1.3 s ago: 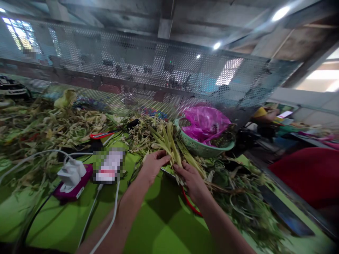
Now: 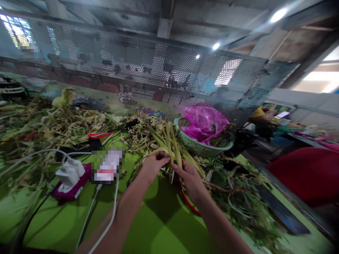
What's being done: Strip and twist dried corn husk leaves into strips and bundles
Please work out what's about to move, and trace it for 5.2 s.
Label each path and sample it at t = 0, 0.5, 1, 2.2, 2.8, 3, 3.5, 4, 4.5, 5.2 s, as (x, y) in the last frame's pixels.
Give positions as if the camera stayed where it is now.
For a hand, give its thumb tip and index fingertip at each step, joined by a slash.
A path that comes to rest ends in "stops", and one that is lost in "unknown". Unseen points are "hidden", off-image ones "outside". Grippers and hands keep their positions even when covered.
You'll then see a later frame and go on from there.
bundle of corn husk leaves: (173, 150) (179, 151) (181, 148) (162, 153) (164, 154) (161, 153) (162, 150) (163, 152) (182, 163) (178, 164)
left hand: (175, 158)/(167, 158) (161, 150)/(159, 146) (176, 153)/(178, 154) (166, 148)/(169, 149) (167, 149)/(170, 150) (164, 146)/(166, 147) (167, 145)/(167, 150) (167, 147)/(171, 148) (194, 159)/(196, 161) (190, 163)/(188, 168)
right hand: (172, 164)/(170, 160) (175, 163)/(175, 163) (179, 162)/(178, 159) (168, 170)/(171, 172) (169, 170)/(168, 171) (168, 173)/(171, 178) (167, 171)/(168, 179) (169, 169)/(170, 174) (192, 167)/(195, 172) (185, 160)/(186, 163)

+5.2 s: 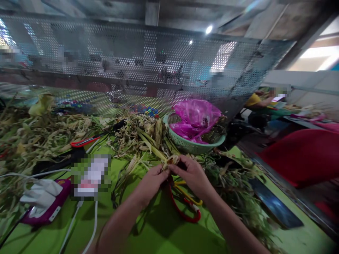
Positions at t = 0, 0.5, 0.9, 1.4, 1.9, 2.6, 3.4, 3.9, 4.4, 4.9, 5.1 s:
bundle of corn husk leaves: (162, 170) (162, 171) (161, 172) (160, 173) (160, 173) (144, 175) (144, 169) (149, 173) (149, 175) (144, 172) (149, 169)
red and yellow handled scissors: (180, 193) (180, 193) (180, 193) (180, 193) (180, 193) (174, 195) (202, 197) (191, 194) (187, 191) (181, 192) (171, 203)
left hand: (174, 169)/(174, 173) (173, 169)/(171, 176) (173, 168)/(168, 179) (170, 166)/(167, 177) (171, 168)/(173, 174) (153, 155)/(155, 164) (153, 152)/(155, 160) (161, 159)/(162, 166) (163, 162)/(163, 171) (160, 158)/(161, 159) (163, 163)/(164, 162)
right hand: (170, 165)/(171, 167) (172, 162)/(174, 164) (171, 163)/(174, 165) (173, 159)/(175, 161) (169, 163)/(171, 157) (178, 182)/(174, 173) (203, 200)/(195, 183) (186, 194)/(181, 171) (180, 186)/(176, 177) (186, 194)/(179, 184) (188, 192)/(177, 181)

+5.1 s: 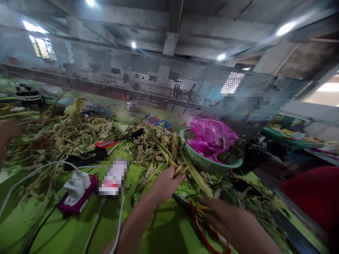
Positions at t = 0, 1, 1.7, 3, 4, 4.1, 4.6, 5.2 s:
bundle of corn husk leaves: (171, 180) (167, 174) (166, 161) hidden (180, 172) (185, 173) (189, 177) (172, 166)
left hand: (185, 176)/(185, 175) (177, 163)/(177, 159) (171, 156)/(175, 161) (213, 211)/(208, 223) (184, 166)/(183, 176) (188, 170)/(186, 180) (191, 178)/(193, 186) (176, 162)/(175, 170)
right hand: (209, 210)/(197, 197) (206, 168)/(207, 173) (170, 185)/(170, 190) (150, 182)/(142, 186) (186, 171)/(180, 162) (189, 173)/(185, 165) (191, 179)/(191, 174) (204, 211)/(197, 206)

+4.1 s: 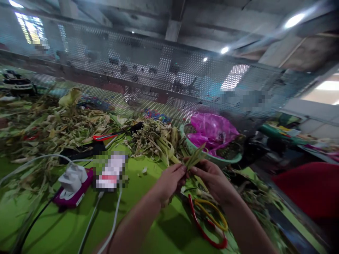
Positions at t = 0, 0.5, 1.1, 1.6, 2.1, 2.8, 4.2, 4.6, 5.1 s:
bundle of corn husk leaves: (185, 168) (189, 172) (172, 160) (173, 164) (170, 163) (165, 162) (176, 165) (177, 167) (169, 159)
red and yellow handled scissors: (201, 211) (201, 211) (200, 210) (182, 215) stops
thin corn husk strip: hidden hidden hidden hidden hidden (179, 175) (194, 165) (187, 173) (198, 165)
left hand: (190, 164)/(186, 174) (192, 172)/(193, 180) (176, 157)/(176, 164) (177, 156)/(174, 164) (174, 154)/(171, 163) (170, 152)/(169, 161) (180, 162)/(178, 172) (180, 165)/(180, 174) (170, 156)/(174, 163)
right hand: (190, 168)/(185, 159) (192, 174)/(191, 169) (203, 205)/(196, 199) (194, 220)/(188, 210) (196, 188)/(188, 186) (181, 179)/(180, 179) (199, 171)/(194, 164) (187, 174)/(188, 177) (201, 166)/(200, 168)

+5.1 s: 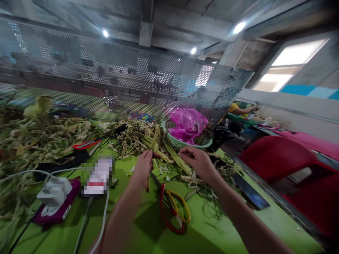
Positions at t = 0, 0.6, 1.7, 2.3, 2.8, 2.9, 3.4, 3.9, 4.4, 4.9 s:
bundle of corn husk leaves: (153, 153) (163, 159) (163, 169) (161, 161) (166, 159) (168, 159) (159, 163) (162, 169) (164, 173) (158, 157)
thin corn husk strip: (177, 154) (170, 157) (171, 166) (167, 164) (169, 159) (170, 159) (165, 165) (174, 160) (173, 162) (165, 166)
left hand: (154, 151)/(158, 156) (166, 157)/(166, 165) (167, 166)/(169, 171) (165, 159)/(166, 162) (164, 162)/(167, 163) (165, 162)/(169, 164) (160, 159)/(161, 163) (165, 165)/(166, 170) (169, 170)/(172, 174) (161, 157)/(161, 161)
right hand: (179, 154)/(179, 156) (172, 156)/(172, 159) (175, 169)/(171, 171) (171, 166)/(168, 167) (170, 157)/(171, 167) (171, 156)/(173, 165) (169, 168)/(168, 171) (180, 158)/(180, 162) (176, 157)/(175, 159) (168, 170)/(168, 173)

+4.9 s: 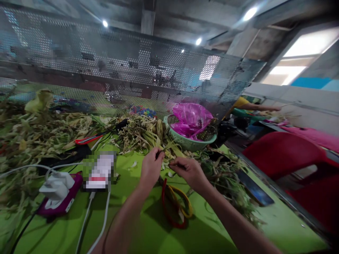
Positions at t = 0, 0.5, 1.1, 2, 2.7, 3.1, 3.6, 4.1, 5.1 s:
bundle of corn husk leaves: (160, 153) (168, 166) (163, 159) (173, 164) (177, 187) (164, 187) (161, 187) (157, 185) (163, 185)
thin corn husk strip: (167, 162) (178, 156) (165, 159) (177, 158) (172, 163) (175, 163) (178, 159) (176, 161) (173, 164)
left hand: (163, 153)/(163, 157) (178, 165)/(181, 167) (161, 156)/(164, 157) (173, 161)/(177, 159) (172, 157)/(172, 161) (174, 165)/(172, 164) (177, 163)/(172, 163) (176, 162)/(170, 161) (170, 165)/(169, 162)
right hand: (170, 166)/(170, 169) (178, 151)/(180, 154) (167, 162)/(166, 164) (179, 159)/(180, 163) (173, 165)/(173, 167) (177, 161)/(182, 167) (183, 157)/(180, 160) (180, 163)/(180, 165) (176, 166)/(175, 166)

